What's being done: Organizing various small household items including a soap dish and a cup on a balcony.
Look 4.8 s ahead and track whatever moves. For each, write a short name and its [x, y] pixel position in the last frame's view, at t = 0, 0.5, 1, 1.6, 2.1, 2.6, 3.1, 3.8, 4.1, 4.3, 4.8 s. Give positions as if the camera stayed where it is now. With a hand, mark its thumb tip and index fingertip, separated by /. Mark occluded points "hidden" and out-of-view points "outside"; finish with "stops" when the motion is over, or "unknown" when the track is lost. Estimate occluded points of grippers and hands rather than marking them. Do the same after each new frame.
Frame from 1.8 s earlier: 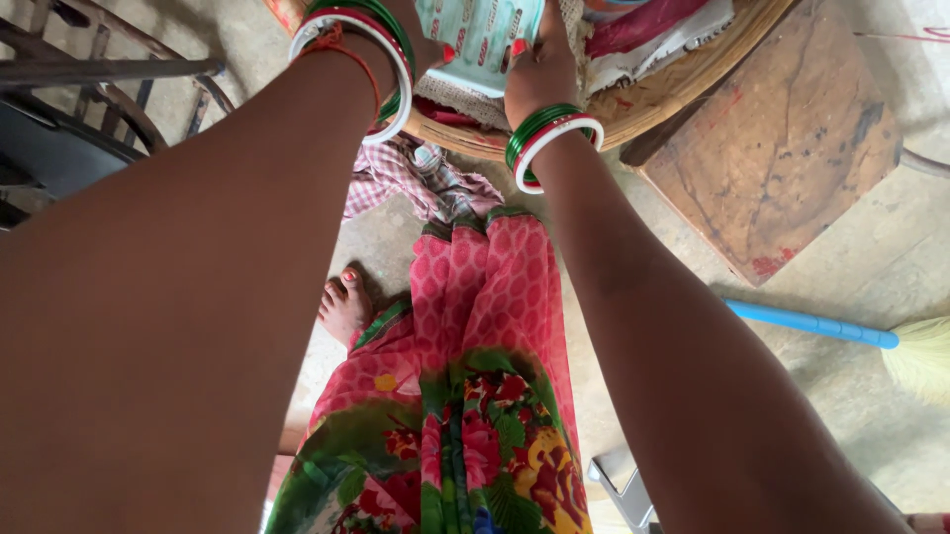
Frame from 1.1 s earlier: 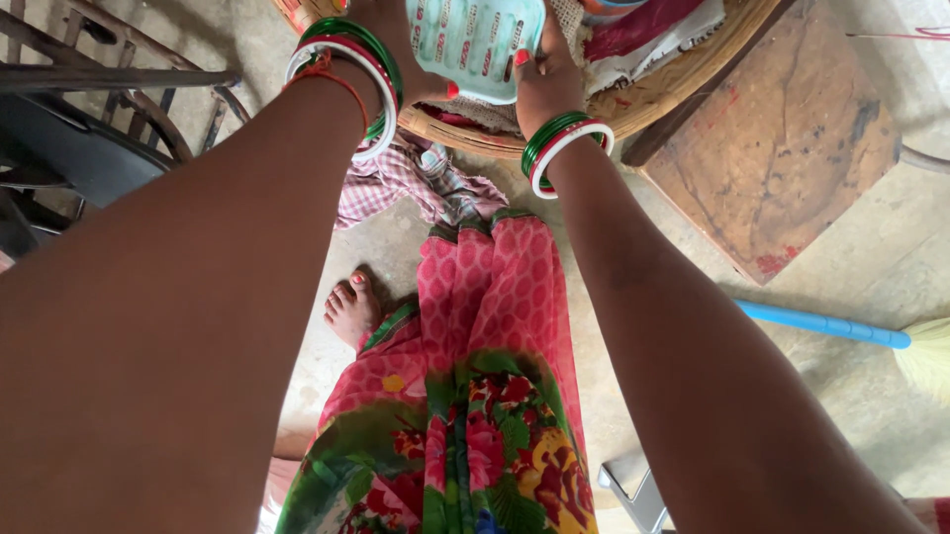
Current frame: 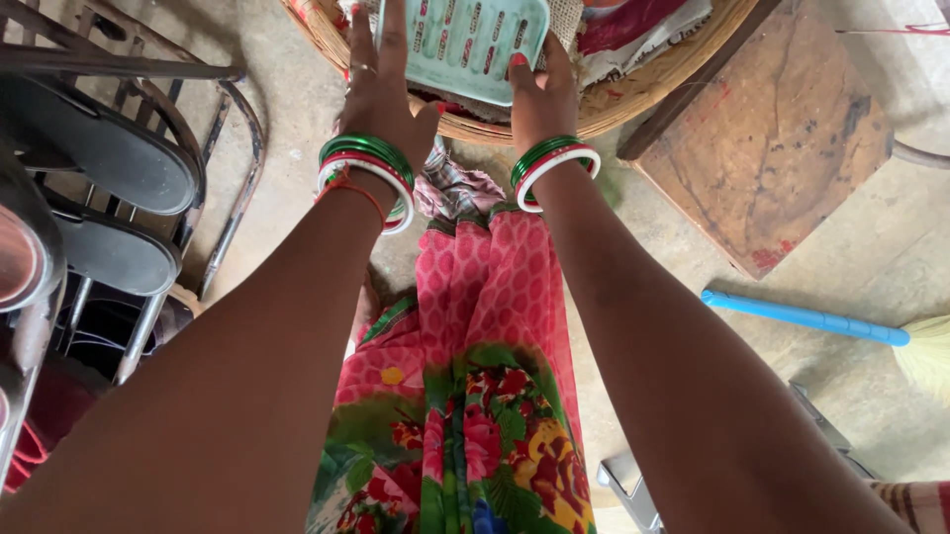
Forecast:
left hand: [429, 111]/outside [447, 99]/[400, 15] [518, 133]/[517, 104] [621, 230]/[605, 211] [658, 283]/[637, 257] [686, 311]/[666, 288] [680, 319]/[661, 297] [652, 324]/[651, 294] [648, 322]/[645, 296] [656, 329]/[644, 309] [645, 311]/[637, 302]
right hand: [516, 58]/[532, 21] [539, 61]/[545, 51] [556, 115]/[556, 112] [619, 216]/[609, 212] [657, 262]/[647, 254] [672, 297]/[663, 289] [680, 309]/[672, 301] [663, 332]/[671, 329] [654, 321]/[672, 327] [648, 314]/[657, 318] [637, 317]/[640, 308]

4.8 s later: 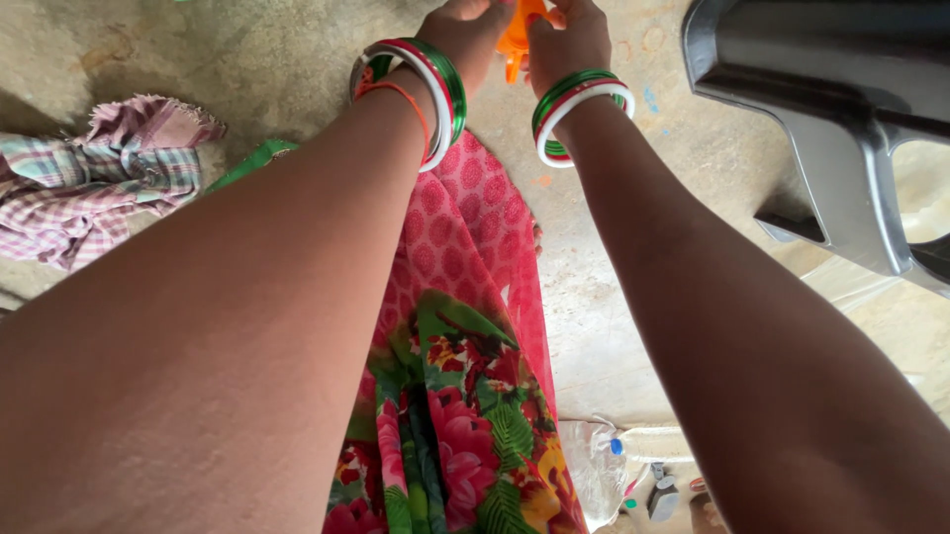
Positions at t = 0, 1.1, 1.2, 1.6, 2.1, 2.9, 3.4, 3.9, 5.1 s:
small orange cup with steel interior: [521, 30] outside outside outside hidden hidden hidden hidden hidden
right hand: [536, 14]/outside outside outside outside unknown

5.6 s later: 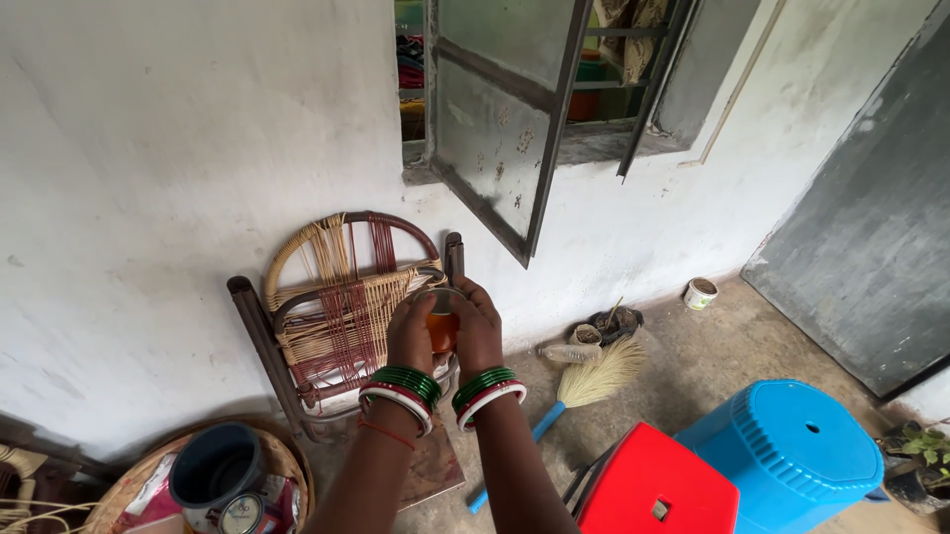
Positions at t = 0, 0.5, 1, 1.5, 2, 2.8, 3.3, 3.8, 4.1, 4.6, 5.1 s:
small orange cup with steel interior: [441, 319] [440, 304] [413, 328] [291, 369] [95, 447] [59, 380] [47, 389] [43, 402] [55, 381] [4, 410] outside
left hand: [427, 296]/[432, 292] [415, 287]/[424, 274] [386, 298]/[401, 296] [253, 336]/[279, 332] [47, 413]/[82, 400] outside/[40, 361] outside/[11, 366] outside outside/[23, 393] outside outside
right hand: [457, 298]/[451, 279] [451, 295]/[440, 283] [439, 298]/[423, 290] [309, 338]/[301, 327] [103, 408]/[106, 397] [81, 337]/[94, 329] [91, 338]/[81, 334] [78, 354]/[77, 346] [98, 340]/[99, 334] [58, 369]/[61, 362] outside

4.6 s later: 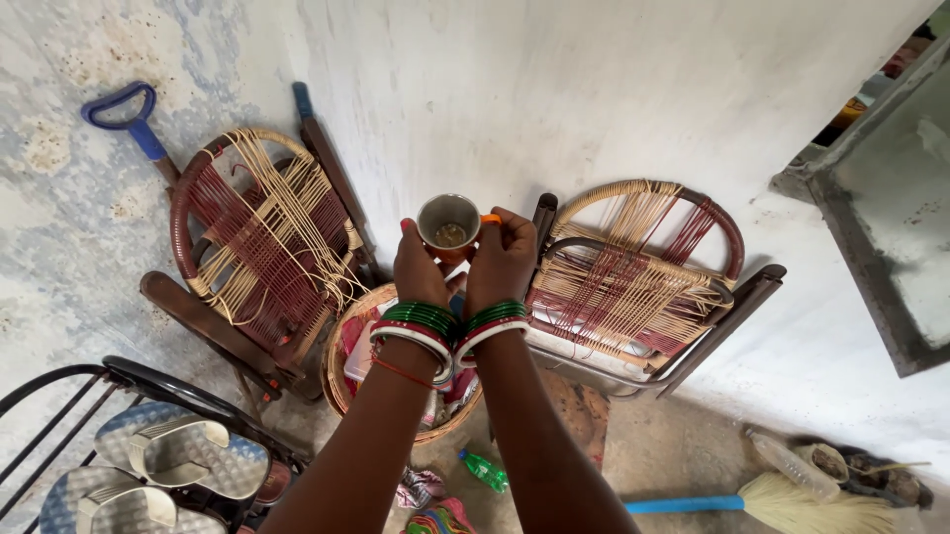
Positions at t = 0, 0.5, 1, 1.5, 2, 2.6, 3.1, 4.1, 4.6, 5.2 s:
small orange cup with steel interior: [448, 227] [387, 247] [373, 268] [442, 236] [475, 210] [463, 218] [444, 210] [481, 203] [501, 193] [458, 208]
left hand: [404, 222]/[436, 227] [336, 232]/[381, 235] [324, 240]/[371, 247] [364, 229]/[388, 227] [401, 209]/[419, 206] [404, 223]/[419, 221] [391, 207]/[409, 206] [432, 194]/[447, 194] [455, 189]/[465, 188] [422, 209]/[430, 208]
right hand: [493, 218]/[494, 214] [420, 256]/[413, 245] [379, 258]/[390, 248] [463, 226]/[455, 224] [494, 197]/[481, 201] [480, 206]/[468, 210] [461, 200]/[452, 202] [498, 198]/[490, 197] [517, 185]/[507, 187] [474, 200]/[464, 202]

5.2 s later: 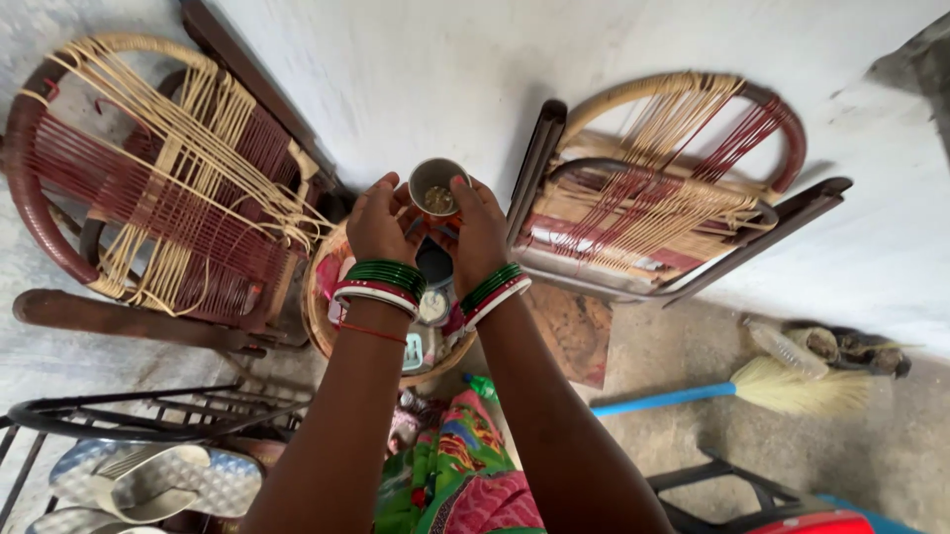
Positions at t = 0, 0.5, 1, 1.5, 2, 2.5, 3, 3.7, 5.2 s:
small orange cup with steel interior: [438, 190] [418, 245] [436, 287] [445, 318] [443, 316] [446, 321] [447, 327] [440, 333] [442, 339]
left hand: [383, 186]/[393, 176] [370, 241]/[388, 236] [404, 289]/[414, 283] [431, 321]/[433, 312] [430, 318]/[431, 308] [436, 325]/[434, 319] [441, 333]/[438, 323] [432, 335]/[433, 328] [444, 349]/[434, 336]
right hand: [461, 179]/[445, 176] [439, 238]/[431, 226] [456, 288]/[450, 275] [461, 314]/[453, 308] [456, 313]/[451, 308] [457, 317]/[454, 312] [458, 322]/[454, 320] [446, 332]/[441, 327] [452, 348]/[453, 343]

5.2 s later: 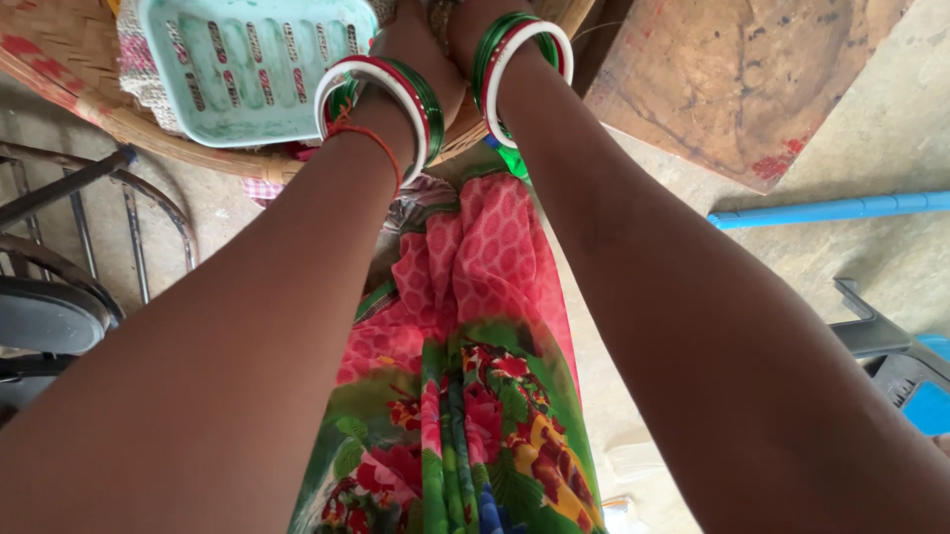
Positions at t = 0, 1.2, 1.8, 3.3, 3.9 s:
small orange cup with steel interior: [442, 18] hidden [422, 3] outside outside
left hand: [451, 67]/[416, 5] [442, 67]/[422, 40] [450, 77]/outside outside outside
right hand: [469, 52]/[473, 31] [446, 13]/[456, 15] outside outside outside

